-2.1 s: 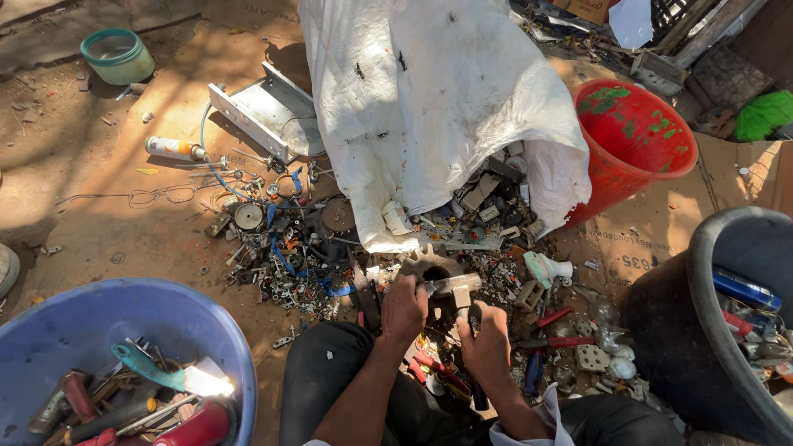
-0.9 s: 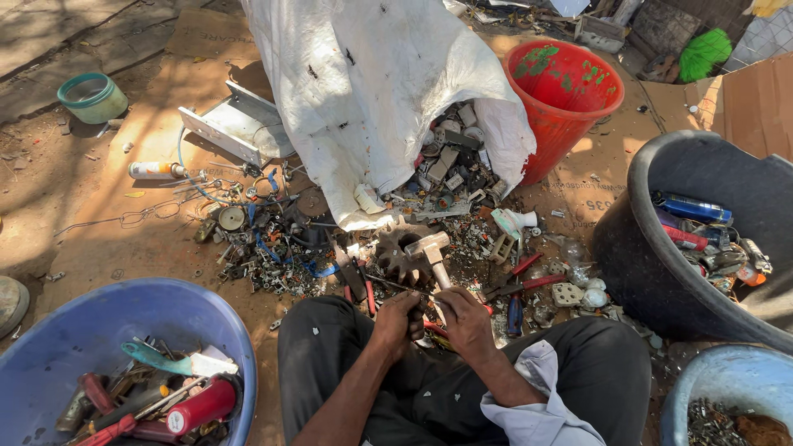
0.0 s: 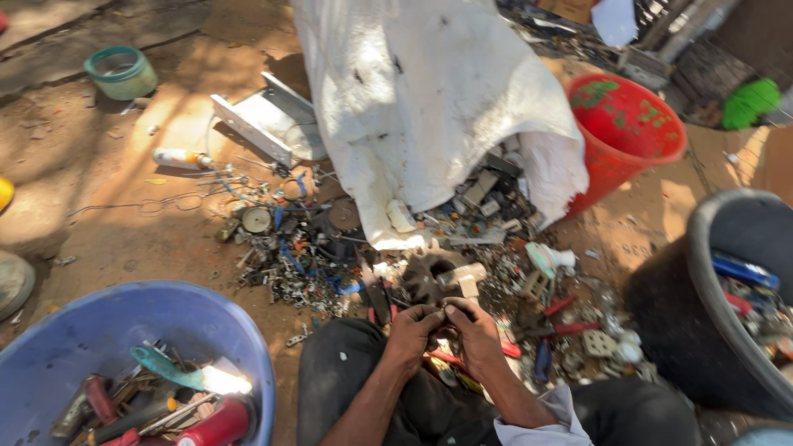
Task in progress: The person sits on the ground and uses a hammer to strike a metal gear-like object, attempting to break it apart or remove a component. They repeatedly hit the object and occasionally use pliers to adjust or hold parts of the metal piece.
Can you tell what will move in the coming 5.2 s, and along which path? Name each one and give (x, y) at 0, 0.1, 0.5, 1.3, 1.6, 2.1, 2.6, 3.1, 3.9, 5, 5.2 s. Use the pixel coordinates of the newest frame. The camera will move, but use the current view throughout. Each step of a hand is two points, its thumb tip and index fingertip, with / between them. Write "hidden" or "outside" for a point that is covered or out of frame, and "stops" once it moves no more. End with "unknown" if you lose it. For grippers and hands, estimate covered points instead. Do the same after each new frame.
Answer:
small silver metal component: hidden hidden hidden hidden hidden hidden hidden (470, 321) (442, 300) (309, 275) (310, 270)
left hand: (439, 312)/(443, 317) (428, 302)/(431, 306) (330, 276)/(335, 274) (352, 268)/(379, 259) (331, 274)/(359, 267) (425, 301)/(425, 300) (459, 362)/(453, 350) (464, 333)/(462, 320) (435, 304)/(435, 297) (290, 277)/(302, 266) (284, 277)/(302, 263)
right hand: (452, 308)/(446, 303) (438, 298)/(432, 295) (343, 232)/(348, 223) (402, 278)/(391, 280) (458, 309)/(443, 311) outside (507, 321)/(506, 306) (474, 337)/(477, 317) (495, 308)/(485, 307) (338, 234)/(344, 231) (346, 237)/(351, 236)

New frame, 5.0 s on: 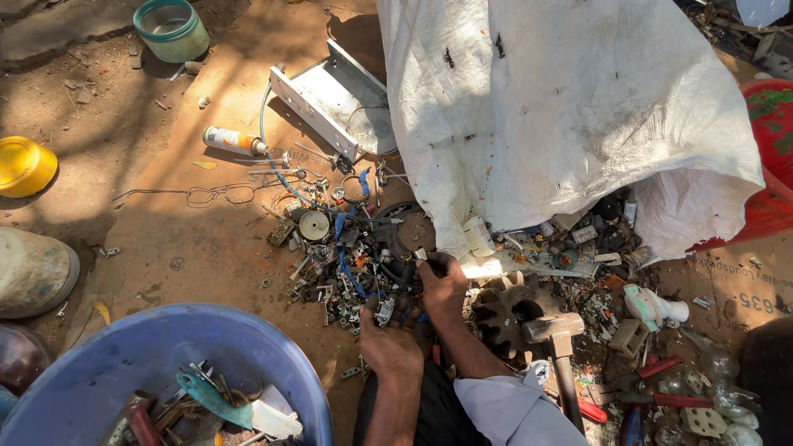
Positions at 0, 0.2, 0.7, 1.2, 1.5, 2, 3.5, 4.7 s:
metal hammer with dark handle: (563, 365) (563, 365) (563, 365) (563, 365) (563, 365) (563, 365) (563, 365) (538, 362)
small silver metal component: (384, 310) (387, 308) (412, 341) (534, 399) (567, 423) (576, 445) (580, 423) (493, 328)
left hand: (363, 310)/(375, 296) (357, 311)/(377, 295) (359, 334)/(396, 311) (498, 369)/(508, 340) (541, 405)/(544, 376) (555, 411)/(554, 399) (543, 393)/(548, 378) (486, 329)/(484, 338)
right hand: (420, 263)/(427, 259) (431, 269)/(436, 268) (440, 304)/(449, 282) (535, 409)/(539, 382) (561, 425)/(560, 401) (577, 429)/(562, 424) (571, 437)/(571, 427) (541, 389)/(546, 366)

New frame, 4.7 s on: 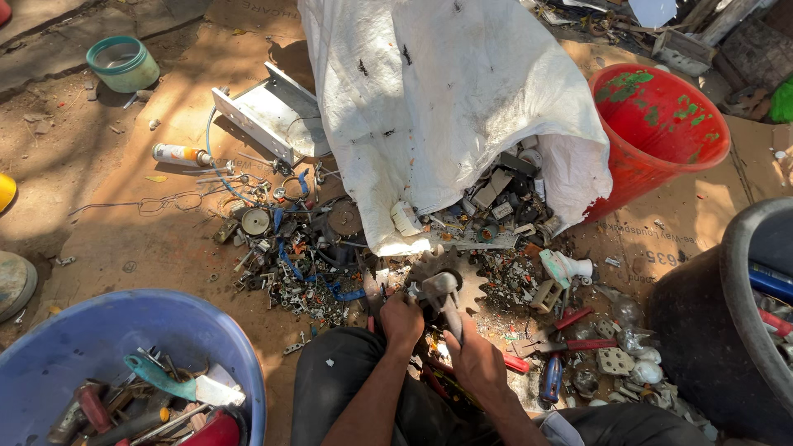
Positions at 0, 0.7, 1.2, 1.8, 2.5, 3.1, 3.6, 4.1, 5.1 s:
metal hammer with dark handle: (450, 311) (493, 310) (446, 294) (449, 301) (451, 294) (497, 340) (499, 348) (497, 350) (475, 307)
small silver metal component: (414, 291) (424, 280) (424, 280) (424, 280) (424, 280) (424, 280) (443, 286) (426, 291) (427, 295)
left hand: (414, 296)/(414, 305) (392, 279)/(394, 285) (379, 280)/(385, 278) (377, 282)/(383, 277) (371, 287)/(377, 280) (417, 274)/(402, 262) (439, 294)/(445, 275) (430, 290)/(408, 286) (422, 300)/(404, 295)
right hand: (451, 332)/(457, 313) (479, 336)/(495, 312) (447, 318)/(458, 299) (448, 325)/(458, 304) (466, 316)/(476, 310) (488, 360)/(485, 366) (487, 362)/(487, 370) (484, 360)/(484, 365) (468, 322)/(477, 317)

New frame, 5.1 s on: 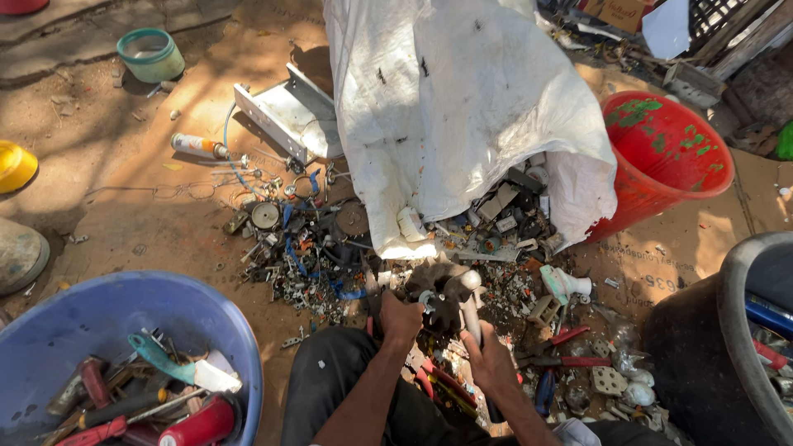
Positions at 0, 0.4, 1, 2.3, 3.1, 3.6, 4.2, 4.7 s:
metal hammer with dark handle: (471, 316) (453, 310) (500, 329) (463, 338) stops
small silver metal component: (425, 300) (418, 297) hidden (466, 375) (456, 383) hidden hidden hidden
left hand: (419, 304)/(401, 298) (415, 305)/(402, 300) (422, 282)/(419, 267) (464, 376)/(467, 366) (442, 374)/(446, 366) (433, 347)/(439, 347) (431, 335)/(435, 322) (414, 282)/(408, 273)
right hand: (463, 330)/(472, 325) (454, 334)/(465, 331) (490, 346)/(485, 353) (486, 368)/(478, 363) (494, 389)/(484, 386) outside outside (563, 325)/(564, 312)

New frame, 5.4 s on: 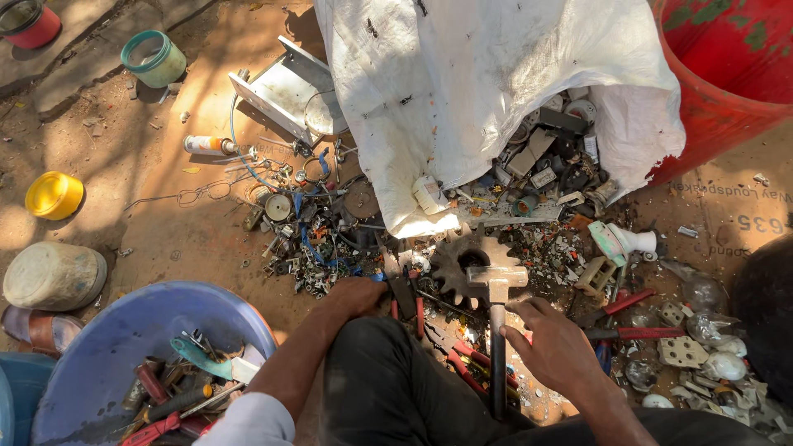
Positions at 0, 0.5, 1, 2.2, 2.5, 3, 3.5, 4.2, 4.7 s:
round beige metal disc: (278, 207) (278, 207) (278, 207) (264, 192) (321, 222) outside hidden hidden hidden
left hand: (379, 305)/(378, 296) (416, 279)/(416, 258) (436, 288)/(435, 280) (262, 188)/(251, 196) (320, 229)/(313, 225) (401, 258)/(400, 250) (413, 254)/(413, 252) (417, 250)/(404, 241) (425, 251)/(417, 243)
right hand: (506, 327)/(518, 304) (501, 337)/(502, 310) (496, 318)/(495, 312) (581, 382)/(582, 371) (567, 385)/(559, 369) outside unknown

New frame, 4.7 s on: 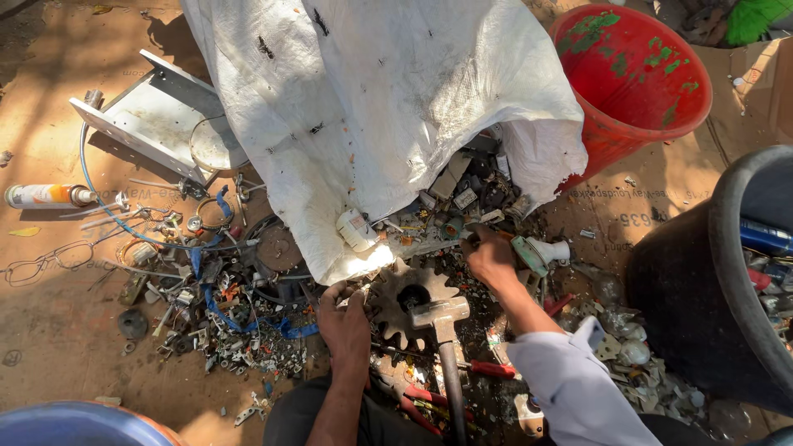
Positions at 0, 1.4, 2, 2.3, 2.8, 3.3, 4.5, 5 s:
metal hammer with dark handle: (446, 353) (452, 352) (429, 327) (430, 324) (428, 323) (433, 321) (463, 379) (463, 383)
small dark switch piece: (472, 239) (396, 311) (388, 303) (388, 302) (384, 303) (376, 304) (388, 315) hidden
left hand: (358, 293)/(347, 285) (397, 322)/(390, 298) (387, 318)/(375, 272) (389, 319)/(376, 274) (386, 314)/(378, 288) (377, 313)/(373, 292) (380, 298)/(383, 290) (362, 284)/(361, 286)
right hand: (464, 241)/(470, 230) (443, 355)/(447, 360) (425, 340)/(434, 323) (427, 338)/(434, 321) (425, 335)/(434, 317) (427, 326)/(432, 314) (459, 372)/(478, 348) (455, 363)/(463, 343)

